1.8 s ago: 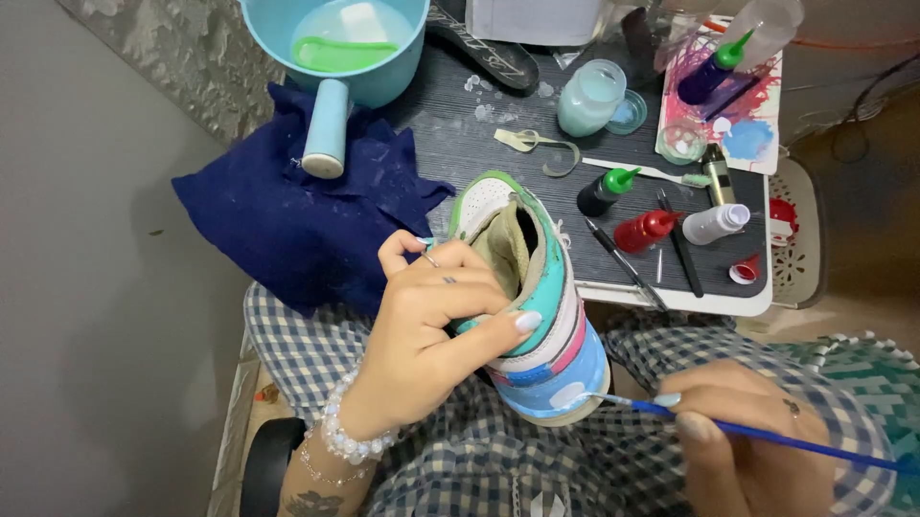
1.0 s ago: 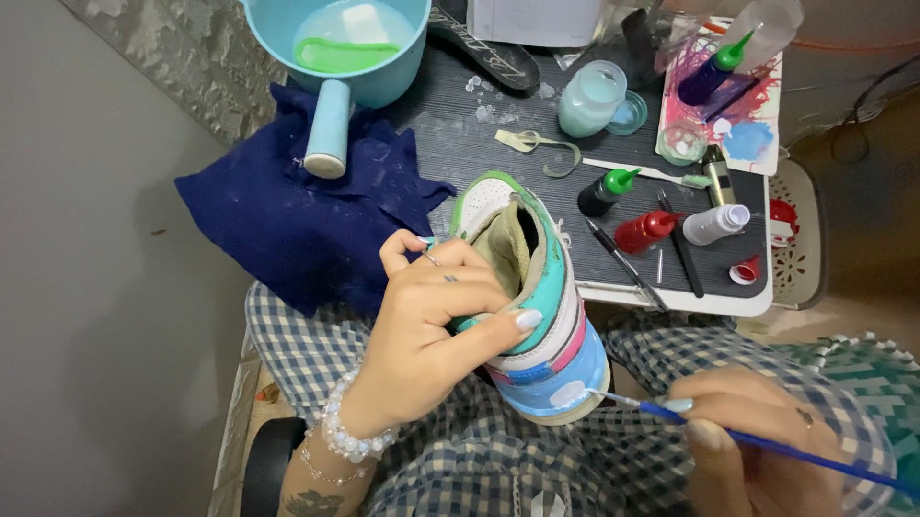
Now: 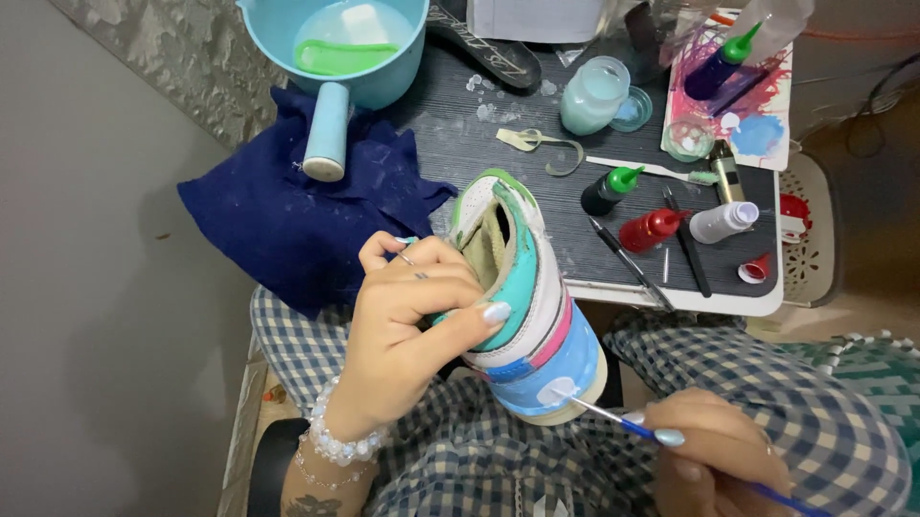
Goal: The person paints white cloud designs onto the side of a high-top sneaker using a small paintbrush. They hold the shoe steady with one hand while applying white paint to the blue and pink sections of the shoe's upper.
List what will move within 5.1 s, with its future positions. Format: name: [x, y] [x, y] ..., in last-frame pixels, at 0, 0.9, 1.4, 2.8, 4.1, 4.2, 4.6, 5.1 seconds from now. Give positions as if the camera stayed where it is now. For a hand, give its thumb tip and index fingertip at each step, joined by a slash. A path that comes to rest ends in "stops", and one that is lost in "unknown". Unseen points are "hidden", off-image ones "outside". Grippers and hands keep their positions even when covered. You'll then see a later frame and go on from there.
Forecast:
multicolored high-top sneaker: [529, 296] [528, 299] [528, 299] [530, 300] [544, 287] [548, 290] [545, 297] [551, 288]
thin blue-handled paintbrush: [693, 455] [727, 453] [726, 456] [719, 460] [809, 96] [848, 89] [906, 138] [800, 317]
left hand: [504, 308]/[476, 346] [503, 311]/[472, 352] [506, 312]/[470, 350] [508, 311]/[475, 350] [499, 318]/[477, 352] [507, 319]/[484, 347] [531, 304]/[502, 343] [537, 271]/[496, 311]
right hand: [679, 440]/[653, 431] [679, 426]/[659, 417] [689, 433]/[666, 422] [690, 440]/[669, 433] [805, 92]/[794, 102] [838, 86]/[833, 92] outside/[891, 217] [770, 323]/[729, 319]

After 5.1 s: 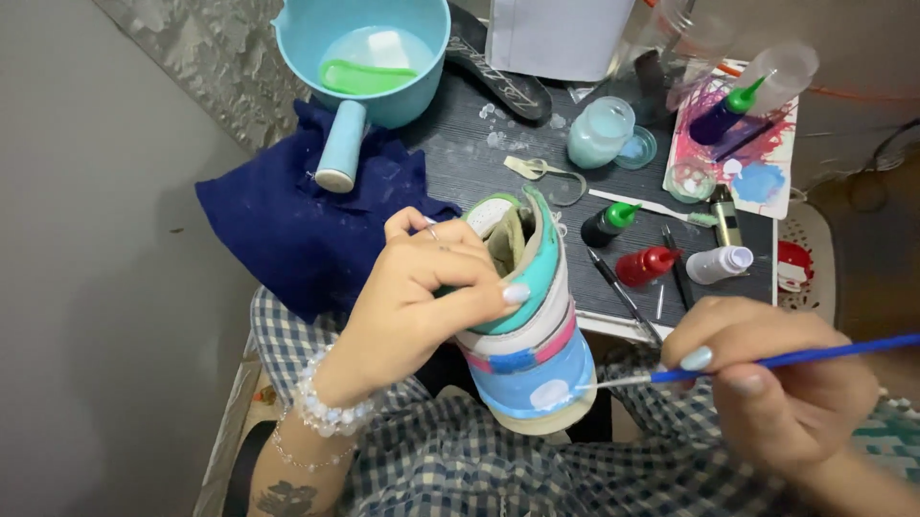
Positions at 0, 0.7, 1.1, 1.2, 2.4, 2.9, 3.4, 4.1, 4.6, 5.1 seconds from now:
multicolored high-top sneaker: [529, 313] [524, 312] [525, 312] [525, 313] [526, 312] [524, 312] [510, 315] [503, 332] stops
thin blue-handled paintbrush: [762, 362] [731, 407] [725, 405] [729, 407] [724, 400] [729, 394] [749, 465] [712, 514] [639, 513] [636, 507]
left hand: [517, 296]/[475, 330] [513, 310]/[476, 344] [515, 310]/[478, 345] [516, 311]/[478, 345] [515, 310]/[478, 345] [512, 310]/[473, 342] [463, 348]/[457, 371] [458, 366]/[448, 392] stops
right hand: [732, 364]/[698, 357] [692, 406]/[661, 393] [682, 402]/[657, 385] [689, 402]/[659, 392] [686, 395]/[659, 387] [702, 391]/[674, 389] [749, 471]/[752, 453] [661, 494]/[664, 469] outside/[614, 478] [628, 509]/[614, 471]

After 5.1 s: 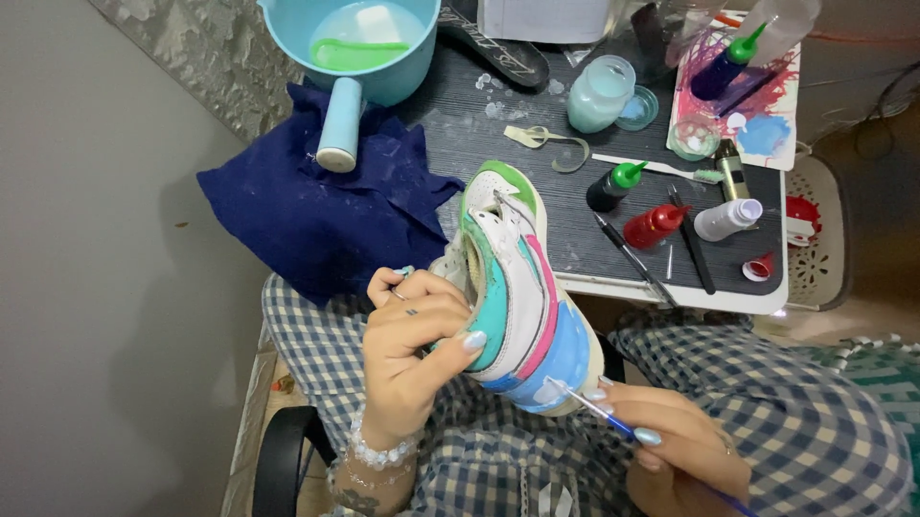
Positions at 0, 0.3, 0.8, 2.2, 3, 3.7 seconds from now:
thin blue-handled paintbrush: [666, 455] [664, 453] [661, 455] [655, 459] [656, 454] [646, 464]
right hand: [657, 458]/[642, 422] [659, 466]/[650, 435] [653, 461]/[640, 431] [652, 461]/[632, 430] [649, 448]/[635, 437] [651, 434]/[638, 416]

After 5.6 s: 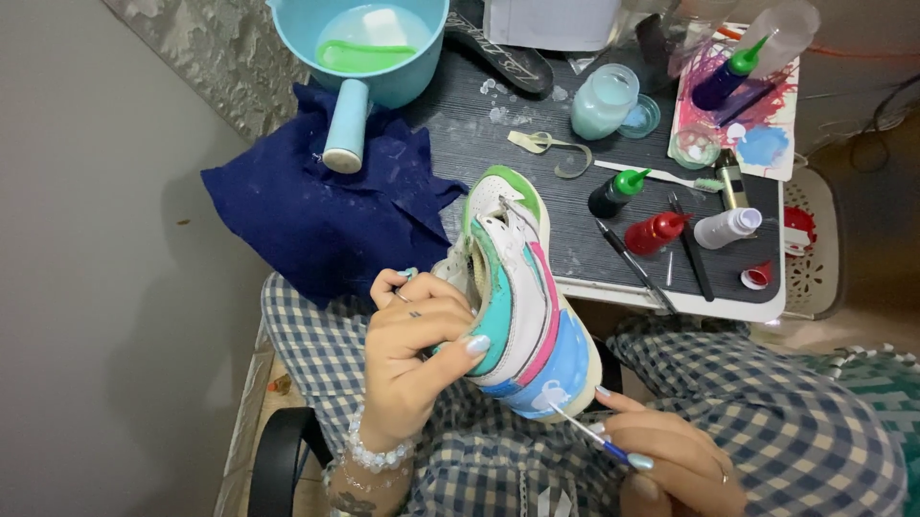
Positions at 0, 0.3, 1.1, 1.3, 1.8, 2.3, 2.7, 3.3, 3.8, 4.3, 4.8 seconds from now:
thin blue-handled paintbrush: [647, 471] [647, 474] [646, 463] [651, 467] [653, 467] [651, 465] [651, 464] [688, 468] [706, 448] [684, 457] [680, 459]
right hand: outside [682, 465]/[713, 461] [651, 464]/[617, 432] [651, 462]/[613, 433] [648, 460]/[621, 437] [645, 454]/[630, 442] [647, 453]/[632, 439] [669, 457]/[646, 455] [661, 424]/[662, 413] [662, 433]/[652, 426] [659, 433]/[639, 426]

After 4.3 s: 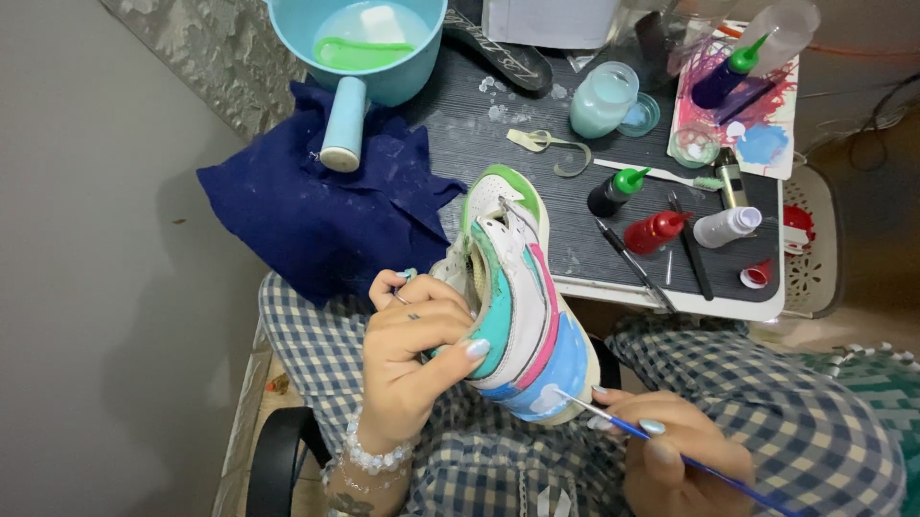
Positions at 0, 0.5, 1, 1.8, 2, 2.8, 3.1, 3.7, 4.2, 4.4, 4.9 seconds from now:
multicolored high-top sneaker: [522, 299] [522, 296] [522, 297] [521, 299] [520, 299] [518, 298] [520, 299] [518, 299] [523, 293] [534, 290] [541, 294]
thin blue-handled paintbrush: [683, 458] [679, 460] [680, 464] [674, 468] [669, 468] [645, 471] [659, 467] [648, 470] [683, 460] [689, 457] [696, 461]
left hand: [482, 340]/[471, 372] [483, 337]/[471, 371] [484, 338]/[472, 374] [483, 340]/[475, 371] [482, 340]/[475, 368] [482, 339]/[472, 370] [483, 339]/[470, 372] [481, 338]/[473, 370] [489, 320]/[471, 356] [509, 304]/[477, 344] [526, 299]/[490, 343]
right hand: [661, 433]/[651, 427] [657, 434]/[638, 426] [661, 442]/[657, 430] [665, 445]/[647, 451] [662, 452]/[645, 444] [636, 446]/[601, 451] [655, 453]/[631, 447] [640, 449]/[602, 456] [685, 461]/[658, 452] [683, 449]/[687, 438] [681, 452]/[682, 433]

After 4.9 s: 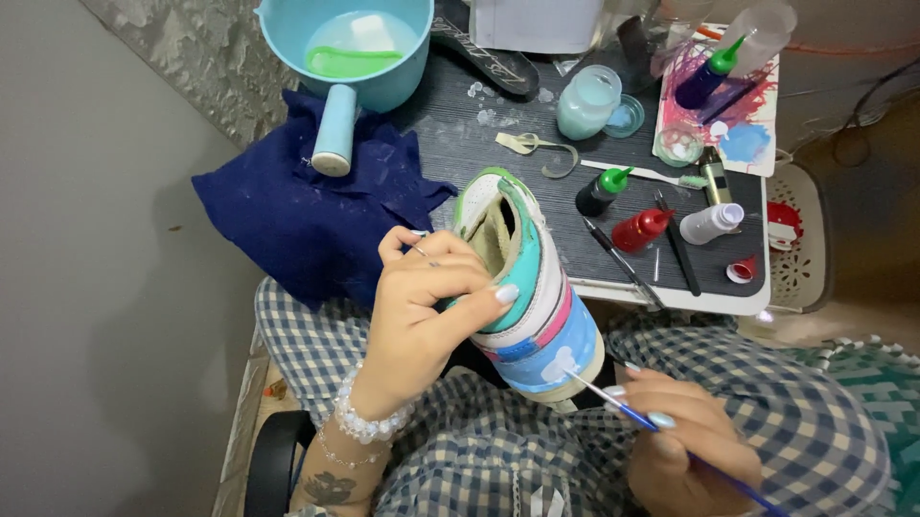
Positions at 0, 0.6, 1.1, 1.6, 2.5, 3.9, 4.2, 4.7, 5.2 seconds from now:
multicolored high-top sneaker: [528, 286] [530, 288] [529, 288] [530, 289] [505, 226] [529, 296] stops
thin blue-handled paintbrush: [681, 447] [683, 454] [700, 450] [705, 443] [806, 102] [811, 435] [703, 455] [674, 458] [668, 458]
left hand: [512, 291]/[479, 335] [519, 296]/[483, 335] [519, 299]/[484, 338] [522, 299]/[484, 338] [414, 212]/[445, 215] [512, 366]/[506, 371] [513, 378]/[504, 395] [508, 384]/[498, 401] [508, 387]/[497, 401]
right hand: [667, 438]/[668, 420] [657, 431]/[646, 426] [671, 425]/[660, 418] [673, 422]/[673, 413] [790, 102]/[779, 111] [837, 431]/[778, 416] [708, 460]/[664, 424] [680, 453]/[647, 425] [666, 457]/[642, 420]

